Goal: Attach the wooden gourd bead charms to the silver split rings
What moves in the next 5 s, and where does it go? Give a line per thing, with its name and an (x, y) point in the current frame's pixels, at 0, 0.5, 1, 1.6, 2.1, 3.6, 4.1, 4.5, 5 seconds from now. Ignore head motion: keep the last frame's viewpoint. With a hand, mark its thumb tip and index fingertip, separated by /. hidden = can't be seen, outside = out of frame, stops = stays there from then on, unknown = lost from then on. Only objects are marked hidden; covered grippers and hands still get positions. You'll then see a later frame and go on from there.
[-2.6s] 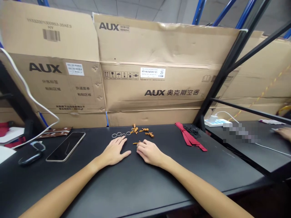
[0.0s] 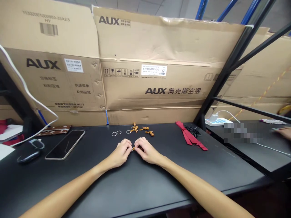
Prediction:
wooden gourd bead charm: (134, 149) (134, 149) (136, 147) (137, 145) (135, 147) (135, 148) (135, 148) (134, 151) (137, 143)
right hand: (136, 148)/(137, 150) (135, 148)/(137, 149) (135, 150)/(137, 152) (139, 146)/(140, 143) (137, 150)/(138, 149) (139, 150)/(139, 150) (138, 150)/(138, 150) (137, 153)/(137, 152) (139, 145)/(140, 144)

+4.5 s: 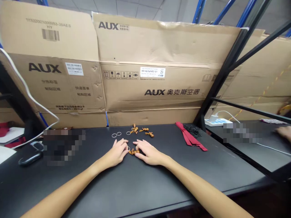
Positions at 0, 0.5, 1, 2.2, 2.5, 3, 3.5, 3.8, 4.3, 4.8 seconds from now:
silver split ring: (128, 149) (129, 149) (128, 149) (129, 150) (129, 149) (129, 148) (134, 135) stops
wooden gourd bead charm: (134, 152) (136, 144) (135, 147) (135, 146) (134, 147) (137, 145) (140, 133) stops
left hand: (127, 150)/(126, 153) (127, 150)/(127, 154) (127, 150)/(126, 154) (128, 152)/(126, 155) (129, 151)/(128, 154) (128, 151)/(128, 152) (129, 150)/(126, 142) (129, 150)/(126, 142) (130, 152)/(128, 142) (129, 149)/(125, 138)
right hand: (137, 155)/(137, 154) (139, 146)/(140, 146) (138, 149)/(139, 149) (138, 147)/(138, 147) (137, 148)/(136, 148) (140, 146)/(140, 144) (137, 149)/(137, 141) (138, 147)/(141, 143) (135, 156)/(133, 144) (138, 148)/(138, 139)

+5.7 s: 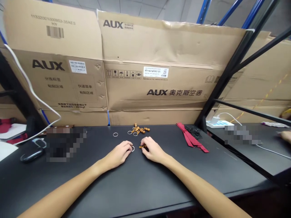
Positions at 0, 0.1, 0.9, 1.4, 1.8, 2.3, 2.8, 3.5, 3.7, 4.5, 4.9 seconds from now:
silver split ring: (132, 148) (132, 149) (131, 148) (134, 150) (134, 151) (133, 149) (137, 155) (133, 155) (134, 153) (131, 149) (130, 148)
wooden gourd bead charm: (142, 147) (141, 148) (137, 149) (136, 150) (137, 149) (141, 149) (140, 146) (139, 147) (140, 148) (139, 144) (139, 145)
left hand: (130, 151)/(132, 153) (130, 150)/(131, 153) (130, 149)/(130, 153) (133, 148)/(132, 154) (133, 148)/(132, 154) (130, 148)/(130, 152) (130, 150)/(130, 152) (131, 151)/(134, 154) (135, 155)/(132, 156) (130, 150)/(130, 153) (129, 149)/(129, 153)
right hand: (145, 148)/(142, 147) (144, 148)/(143, 149) (140, 147)/(140, 150) (138, 148)/(139, 151) (139, 147)/(140, 150) (138, 149)/(141, 146) (140, 148)/(142, 147) (139, 150)/(143, 149) (139, 150)/(143, 151) (141, 147)/(144, 146) (139, 149)/(142, 148)

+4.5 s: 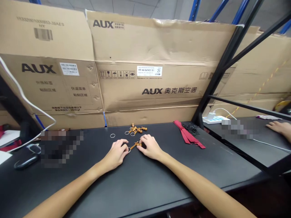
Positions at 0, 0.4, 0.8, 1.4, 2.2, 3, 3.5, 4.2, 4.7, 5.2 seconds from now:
silver split ring: (128, 150) (127, 149) (127, 149) (127, 150) (130, 136) stops
silver split ring: (112, 136) (112, 136) (112, 136) (112, 136) (112, 136) (112, 136) (113, 136) (123, 139) (129, 145) (127, 149)
wooden gourd bead charm: (136, 144) (136, 146) (134, 150) (134, 149) (138, 135) stops
wooden gourd bead charm: (144, 128) (144, 128) (144, 128) (144, 128) (144, 128) (144, 128) (144, 128) (145, 132) (139, 144) (135, 149)
left hand: (127, 151)/(127, 154) (126, 150)/(126, 153) (126, 150)/(127, 153) (126, 150)/(126, 154) (127, 150)/(125, 143) (129, 155)/(128, 143) (125, 148)/(122, 139) (125, 149)/(125, 143) (128, 153)/(131, 148) (126, 150)/(127, 153)
right hand: (138, 147)/(141, 146) (137, 149)/(140, 148) (135, 153)/(138, 152) (136, 151)/(138, 151) (136, 149)/(136, 139) (135, 155)/(133, 143) (138, 149)/(137, 141) (143, 138)/(144, 134) (142, 146)/(142, 146) (138, 150)/(135, 148)

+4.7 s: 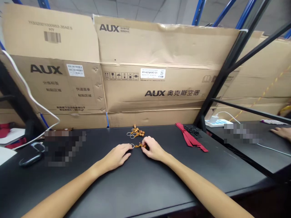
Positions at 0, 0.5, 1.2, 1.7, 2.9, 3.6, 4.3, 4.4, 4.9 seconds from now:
wooden gourd bead charm: (141, 145) (138, 150) (138, 148) (134, 154) hidden (136, 152) (139, 155) (139, 156) (137, 149)
left hand: (130, 154)/(133, 149) (128, 150)/(129, 154) (128, 149)/(128, 154) (130, 147)/(130, 152) (132, 153)/(132, 157) (131, 150)/(131, 155) stops
right hand: (144, 147)/(144, 147) (141, 151)/(137, 149) (139, 148)/(140, 151) (136, 154)/(136, 156) (136, 153)/(137, 155) (137, 151)/(137, 152) (143, 158)/(139, 157) (143, 158)/(139, 158) (139, 149)/(139, 150)

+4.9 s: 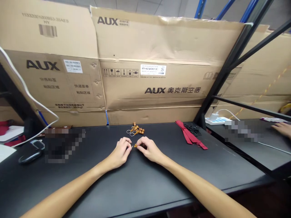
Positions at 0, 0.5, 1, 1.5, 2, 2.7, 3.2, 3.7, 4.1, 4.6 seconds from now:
wooden gourd bead charm: (136, 147) (134, 153) (134, 153) (137, 152) (137, 148) (137, 146) (136, 147) (136, 148) (137, 146) (137, 146)

